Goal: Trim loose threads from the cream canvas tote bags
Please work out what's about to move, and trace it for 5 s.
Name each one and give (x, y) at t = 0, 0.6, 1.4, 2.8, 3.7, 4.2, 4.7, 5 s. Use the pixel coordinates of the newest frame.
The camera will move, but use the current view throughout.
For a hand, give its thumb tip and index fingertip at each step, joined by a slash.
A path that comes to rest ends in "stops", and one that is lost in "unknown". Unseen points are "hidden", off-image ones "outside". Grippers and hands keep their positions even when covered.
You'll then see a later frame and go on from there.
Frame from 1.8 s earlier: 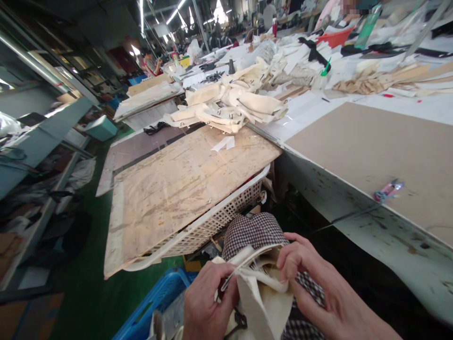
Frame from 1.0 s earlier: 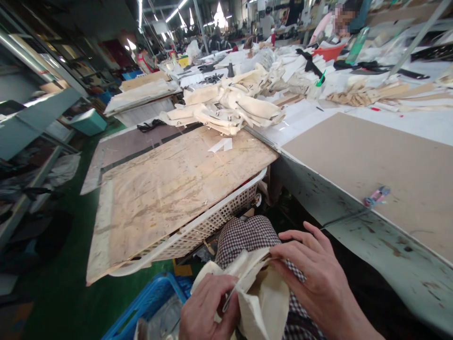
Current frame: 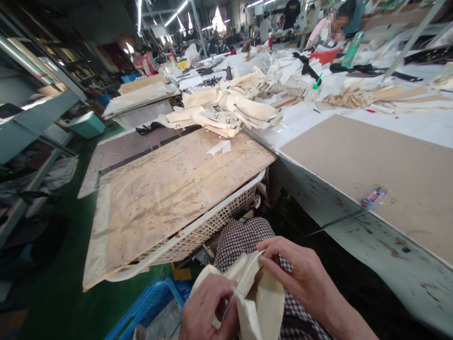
cream canvas tote bag: (251, 297) (251, 302) (247, 298) (257, 294) (266, 292) (273, 291) (245, 270) (253, 283)
left hand: (238, 300)/(238, 298) (263, 268)/(252, 266) (260, 258)/(265, 263) (270, 252)/(258, 261) (194, 230)/(201, 223) (246, 302)/(252, 260) (205, 268)/(210, 282) (222, 268)/(224, 281)
right hand: (268, 259)/(268, 267) (265, 256)/(265, 262) (276, 279)/(258, 256) (276, 258)/(268, 267) unknown

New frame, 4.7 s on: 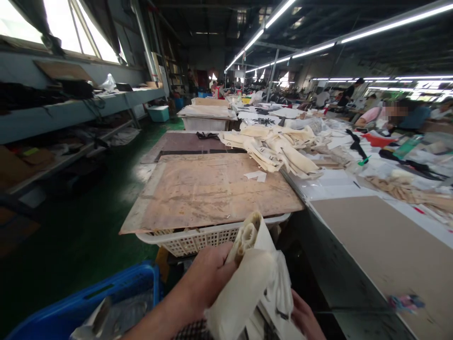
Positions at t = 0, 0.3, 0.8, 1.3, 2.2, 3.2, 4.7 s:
cream canvas tote bag: (256, 288) (270, 296) (278, 322) (278, 339) (277, 318) (278, 301) (275, 299)
left hand: (243, 259)/(239, 274) (248, 269)/(244, 282) (262, 296)/(262, 308) (264, 295)/(267, 306) (261, 276)/(265, 290) (258, 278)/(266, 288) (256, 275)/(261, 289)
right hand: (293, 288)/(289, 288) (327, 282)/(306, 270) (275, 324)/outside (297, 296)/(282, 294) (297, 287)/(292, 289) (296, 284)/(291, 282) (290, 277)/(288, 270)

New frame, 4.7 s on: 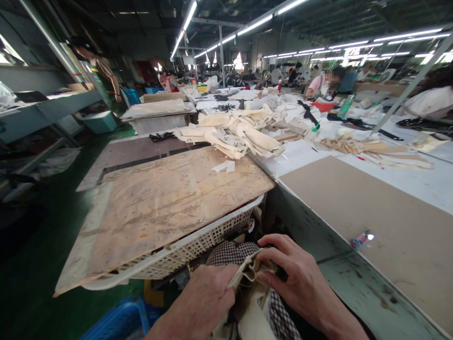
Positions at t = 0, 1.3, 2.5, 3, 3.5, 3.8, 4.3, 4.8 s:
cream canvas tote bag: (251, 304) (249, 303) (249, 296) (245, 321) (247, 319) (251, 317) (246, 311) (251, 306)
left hand: (230, 285)/(237, 298) (230, 282)/(234, 296) (228, 283)/(233, 294) (224, 319)/(228, 298) (214, 307)/(220, 301) (214, 301)/(223, 308) (217, 289)/(219, 306) (245, 277)/(242, 277)
right hand: (264, 270)/(260, 266) (256, 262)/(264, 271) (262, 253)/(260, 259) (261, 248)/(253, 239) (260, 243)/(250, 246) (264, 246)/(255, 248) (261, 245)/(251, 249) (261, 250)/(250, 254)

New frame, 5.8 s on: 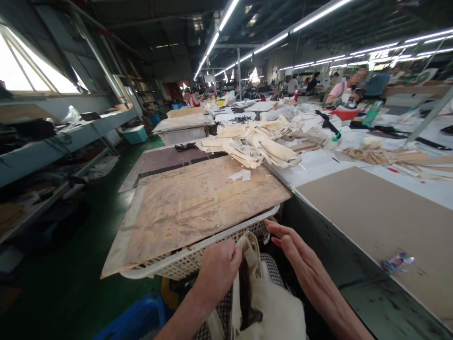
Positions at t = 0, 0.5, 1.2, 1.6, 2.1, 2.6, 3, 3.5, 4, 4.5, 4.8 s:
cream canvas tote bag: (258, 300) (252, 322) (256, 332) (259, 331) (256, 321) (255, 332) (239, 322) (240, 318) (248, 310) (249, 309) (251, 318)
left hand: (237, 246)/(235, 264) (215, 285)/(214, 306) (248, 279)/(243, 282) (251, 272)/(248, 283) (253, 267)/(256, 271) (254, 274)/(253, 284) (225, 279)/(230, 268) (234, 270)/(234, 275) (239, 260)/(241, 269) (243, 258)/(245, 263) (237, 271)/(242, 267)
right hand: (280, 238)/(267, 226) (272, 308)/(274, 329) (269, 310)/(262, 293) (269, 300)/(261, 281) (268, 295)/(259, 287) (255, 288)/(249, 285) (253, 287)/(245, 293) (256, 289)/(246, 289) (254, 276)/(249, 286) (254, 277)/(249, 286) (246, 266)/(238, 256)

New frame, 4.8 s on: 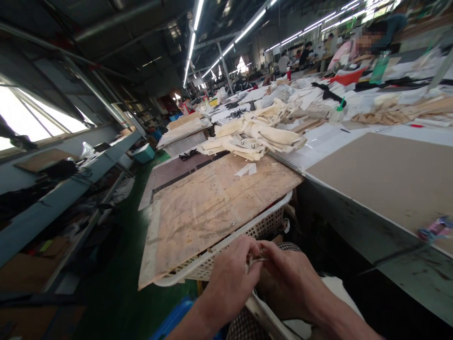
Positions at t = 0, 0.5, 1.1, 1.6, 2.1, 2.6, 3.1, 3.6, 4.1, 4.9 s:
cream canvas tote bag: (277, 312) (273, 312) (266, 307) (266, 306) (263, 301) (269, 300) (272, 301) (277, 303) (280, 305) (278, 302)
left hand: (256, 267)/(259, 263) (244, 283)/(247, 269) (248, 273)/(251, 269) (251, 268)/(252, 270) (257, 263)/(255, 265) (256, 252)/(253, 264) (260, 257)/(268, 253) (265, 257)/(268, 256) (269, 256)/(267, 260) (266, 258)/(267, 263)
right hand: (265, 261)/(255, 251) (271, 260)/(269, 258) (269, 264)/(262, 263) (266, 260)/(267, 267) (263, 257)/(265, 266) (265, 261)/(269, 266) (275, 272)/(264, 261) (275, 269)/(275, 276) (274, 278)/(268, 274) (275, 271)/(271, 257)

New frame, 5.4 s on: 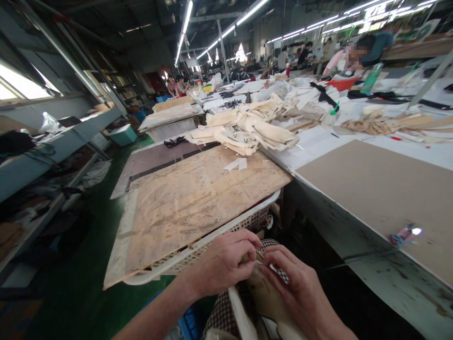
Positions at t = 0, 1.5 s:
left hand: (251, 261)/(253, 267) (264, 258)/(261, 254)
right hand: (265, 269)/(263, 273) (264, 266)/(260, 260)

